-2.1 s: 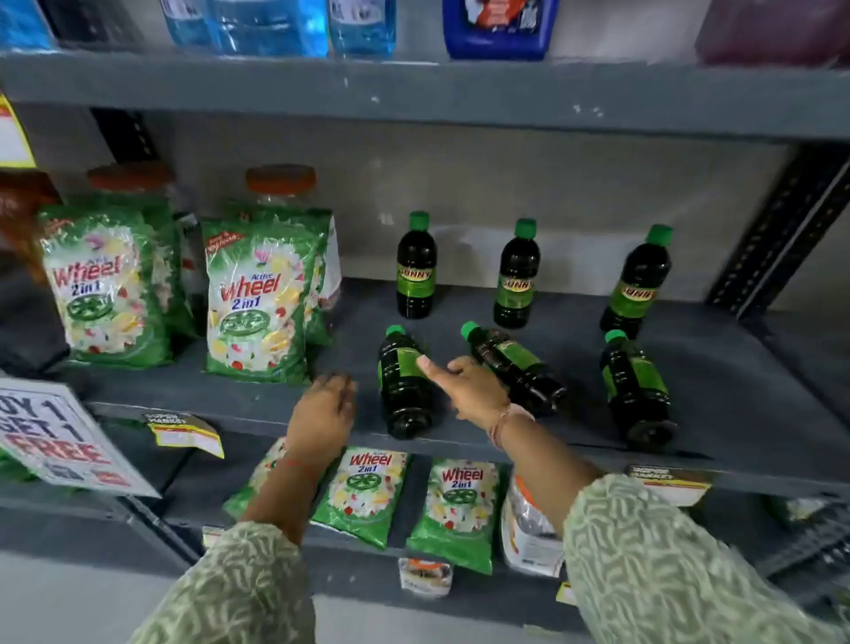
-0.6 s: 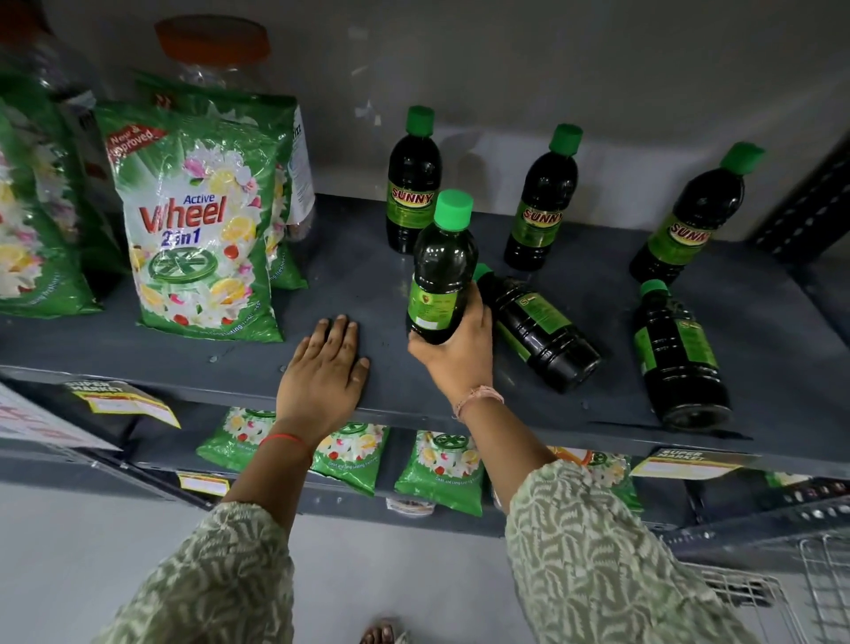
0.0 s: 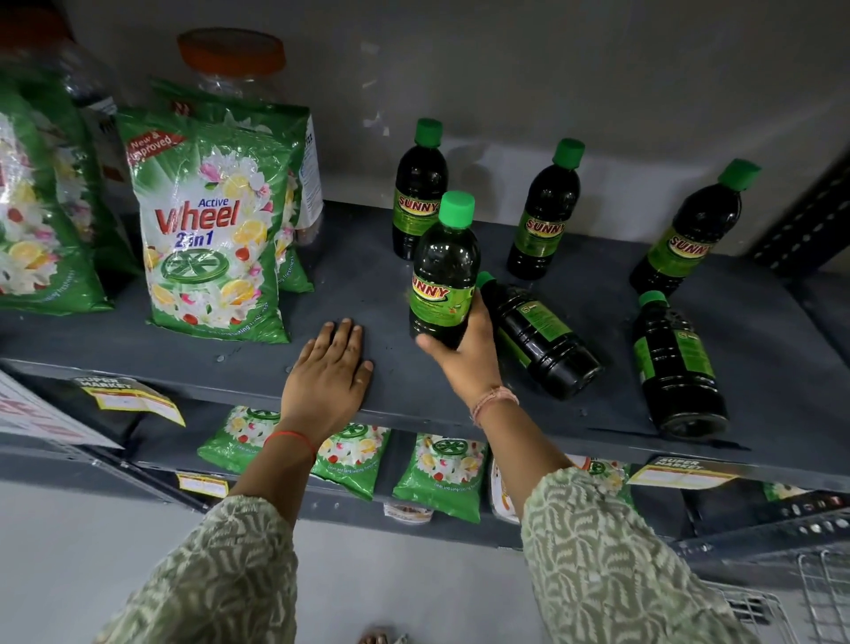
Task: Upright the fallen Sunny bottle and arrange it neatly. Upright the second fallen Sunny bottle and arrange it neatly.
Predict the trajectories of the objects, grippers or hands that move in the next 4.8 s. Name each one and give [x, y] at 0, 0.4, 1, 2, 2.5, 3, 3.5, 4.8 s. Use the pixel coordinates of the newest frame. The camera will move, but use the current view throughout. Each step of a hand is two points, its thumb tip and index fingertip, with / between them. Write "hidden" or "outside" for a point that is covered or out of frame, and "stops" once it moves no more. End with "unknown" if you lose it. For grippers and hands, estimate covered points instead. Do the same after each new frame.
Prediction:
dark Sunny bottle with green cap: [444, 275] [445, 275] [446, 291] [445, 333] stops
dark Sunny bottle with green cap: [538, 336] [538, 336] [538, 336] [529, 329] [545, 293] [537, 290] [533, 294] [536, 338]
left hand: [368, 362]/[355, 321] [368, 359]/[356, 320] [368, 356]/[356, 319] [376, 359]/[366, 323] [375, 360]/[366, 323] [375, 358]/[363, 320] [376, 357]/[363, 321] [381, 368]/[374, 332]
right hand: [412, 338]/[459, 289] [430, 340]/[470, 290] [425, 358]/[459, 324] [504, 355]/[543, 325] [492, 336]/[563, 313] [500, 354]/[550, 321] [508, 356]/[536, 323] [501, 414]/[551, 368]

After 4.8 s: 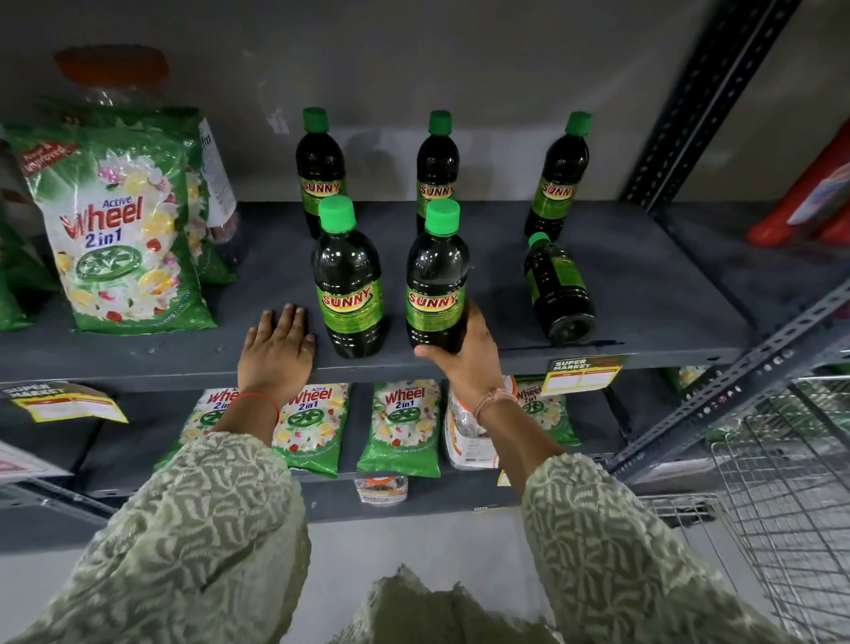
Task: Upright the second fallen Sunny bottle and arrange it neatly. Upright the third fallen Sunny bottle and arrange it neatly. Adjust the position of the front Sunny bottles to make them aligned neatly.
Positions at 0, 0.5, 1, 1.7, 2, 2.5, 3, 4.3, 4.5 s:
dark Sunny bottle with green cap: [437, 281] [434, 283] [434, 283] [434, 283] [434, 283] [434, 283] [434, 283] [436, 281] [465, 280]
dark Sunny bottle with green cap: [556, 288] [552, 284] [530, 252] [513, 252] [512, 248] [511, 248] [514, 263] [542, 281] [598, 280]
left hand: [308, 333]/[298, 305] [308, 335]/[299, 307] [307, 336]/[300, 307] [312, 336]/[299, 308] [308, 334]/[299, 308] [309, 335]/[300, 305] [312, 333]/[299, 307] [458, 346]/[426, 315] [484, 343]/[452, 318]
right hand: [414, 348]/[454, 305] [518, 292]/[568, 276] [484, 292]/[547, 264] [502, 304]/[525, 272] [478, 300]/[521, 268] [481, 308]/[519, 268] [487, 321]/[514, 291] [517, 340]/[550, 304] [565, 337]/[598, 304]

